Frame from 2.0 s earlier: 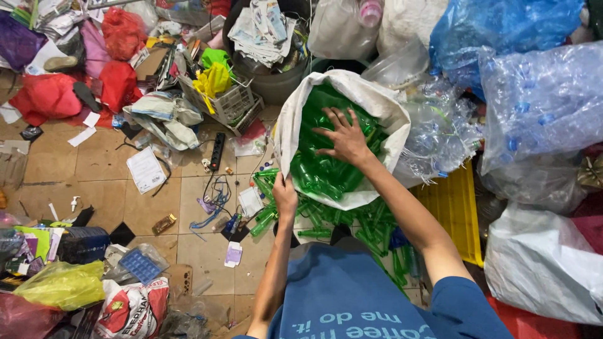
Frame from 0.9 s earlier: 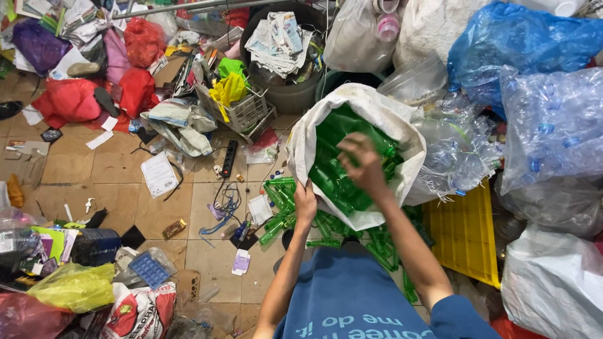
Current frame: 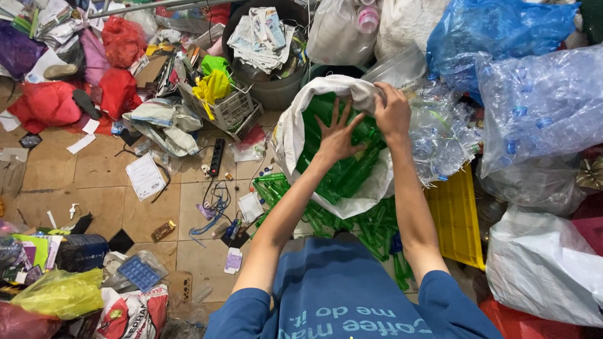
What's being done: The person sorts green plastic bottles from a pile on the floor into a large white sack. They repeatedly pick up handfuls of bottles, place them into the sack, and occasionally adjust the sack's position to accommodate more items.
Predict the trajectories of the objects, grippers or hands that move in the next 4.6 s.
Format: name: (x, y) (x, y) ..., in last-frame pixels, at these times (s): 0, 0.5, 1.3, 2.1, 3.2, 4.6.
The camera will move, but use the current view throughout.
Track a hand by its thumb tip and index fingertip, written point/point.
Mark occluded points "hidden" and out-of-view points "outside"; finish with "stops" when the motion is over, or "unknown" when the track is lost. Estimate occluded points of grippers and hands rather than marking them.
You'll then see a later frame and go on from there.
handful of green plastic bottles: hidden hidden hidden hidden (358, 242) (314, 242)
handful of green plastic bottles: hidden hidden hidden (412, 256) (373, 272) (393, 264)
left hand: (364, 152)/(367, 114) (342, 147)/(345, 121) (310, 247)/(323, 236) (363, 280)/(368, 272) (359, 257)/(353, 241) (326, 258)/(308, 241)
right hand: (375, 98)/(377, 86) (358, 171)/(358, 160) (386, 255)/(394, 244) (393, 321)/(399, 311) (367, 288)/(373, 286) (395, 266)/(398, 257)

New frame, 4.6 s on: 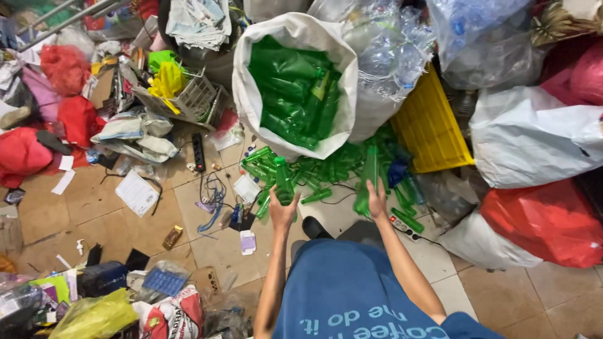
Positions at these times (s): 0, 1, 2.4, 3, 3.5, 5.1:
large white woven sack: (296, 85) (296, 85) (278, 81) (279, 89) (333, 119) (333, 119)
handful of green plastic bottles: (284, 182) (306, 100) (312, 91) (310, 87) hidden hidden
green plastic bottle: hidden hidden hidden hidden (181, 158) (210, 175)
bunch of green plastic bottles: hidden hidden hidden hidden (200, 137) (235, 161)
left hand: (299, 192)/(279, 184) (308, 124)/(292, 100) (308, 121)/(303, 99) (306, 129)/(304, 118) (241, 185)/(234, 178) (225, 183)/(213, 184)
right hand: (369, 181)/(372, 173) (317, 123)/(325, 106) (322, 103)/(328, 104) (323, 112)/(331, 106) (290, 164)/(298, 170) (239, 156)/(240, 150)

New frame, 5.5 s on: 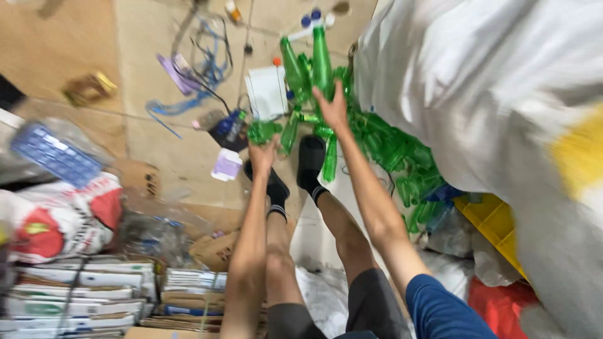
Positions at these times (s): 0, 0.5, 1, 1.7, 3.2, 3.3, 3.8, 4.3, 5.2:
large white woven sack: (499, 122) (499, 122) (499, 122) (499, 122) outside outside outside outside outside
green plastic bottle: (264, 131) (294, 215) outside outside outside outside hidden hidden hidden
bunch of green plastic bottles: (314, 68) (350, 184) outside outside outside outside hidden hidden hidden
left hand: (278, 136)/(268, 130) (283, 224)/(294, 201) outside outside outside outside outside outside outside
right hand: (314, 91)/(338, 77) (350, 199)/(353, 156) outside outside outside outside outside outside outside

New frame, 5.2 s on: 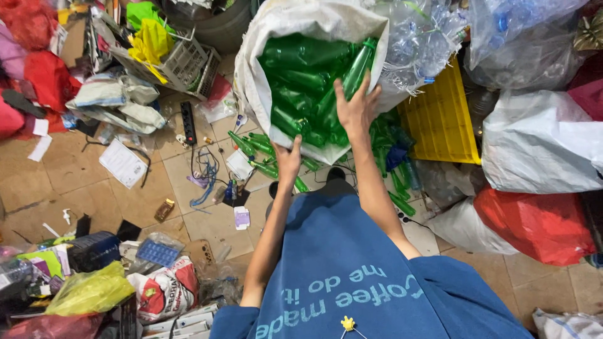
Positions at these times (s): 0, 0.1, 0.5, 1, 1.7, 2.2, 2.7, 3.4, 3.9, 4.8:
large white woven sack: (311, 77) (310, 77) (306, 74) (309, 66) (304, 67) (304, 66) (301, 72) (308, 89) (311, 85) (295, 75)
left hand: (298, 138)/(279, 131) (300, 134)/(283, 126) (299, 131)/(286, 122) (295, 133)/(289, 123) (288, 129)/(281, 114) (287, 127)/(283, 112) (284, 129)/(275, 110) (286, 136)/(260, 124) (293, 135)/(267, 120) (232, 54)/(229, 51)
right hand: (337, 84)/(370, 68) (340, 76)/(363, 66) (325, 75)/(357, 56) (330, 57)/(349, 45) (335, 95)/(341, 76) (366, 96)/(363, 93) (367, 95)/(365, 101) (360, 111)/(377, 95) (365, 111)/(375, 104) (364, 12)/(362, 26)

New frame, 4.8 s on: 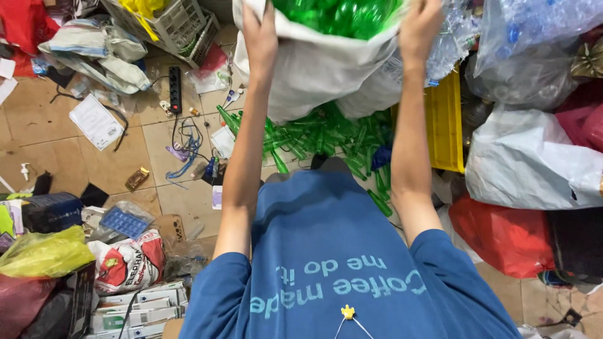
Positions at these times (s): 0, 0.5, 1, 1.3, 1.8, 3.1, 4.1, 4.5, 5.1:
large white woven sack: (325, 47) (304, 31) (304, 14) (304, 15) (300, 12) (313, 10) (320, 25) (309, 21) (318, 12)
left hand: (269, 11)/(265, 7) (254, 47)/(224, 40) (238, 5)/outside outside outside outside outside outside outside
right hand: outside/(401, 7) (375, 38)/(377, 28) (367, 30)/(365, 20) (394, 4)/outside outside outside outside outside outside

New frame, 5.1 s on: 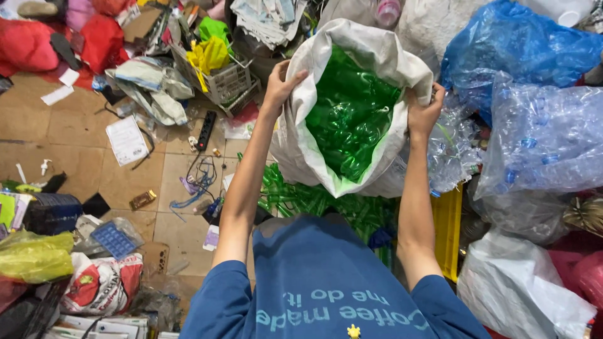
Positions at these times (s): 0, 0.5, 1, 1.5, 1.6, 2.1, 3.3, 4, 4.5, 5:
large white woven sack: (351, 108) (347, 147) (349, 104) (358, 104) (355, 103) (350, 102) (357, 122) (357, 97) (346, 85) (346, 86)
left hand: (305, 74)/(294, 57) (313, 160)/(285, 145) (308, 96)/(285, 80) (313, 85)/(284, 66) (311, 94)/(282, 78) (304, 77)/(279, 75) (344, 49)/(327, 59) (347, 135)/(353, 105) (314, 90)/(297, 64) (322, 111)/(294, 81)
right hand: (408, 89)/(427, 84) (403, 123)/(411, 121) (389, 130)/(416, 123) (425, 107)/(446, 90) (415, 115)/(430, 101) (423, 87)/(437, 84) (409, 84)/(442, 62) (423, 43)/(432, 37) (381, 84)/(399, 59) (372, 105)/(382, 88)

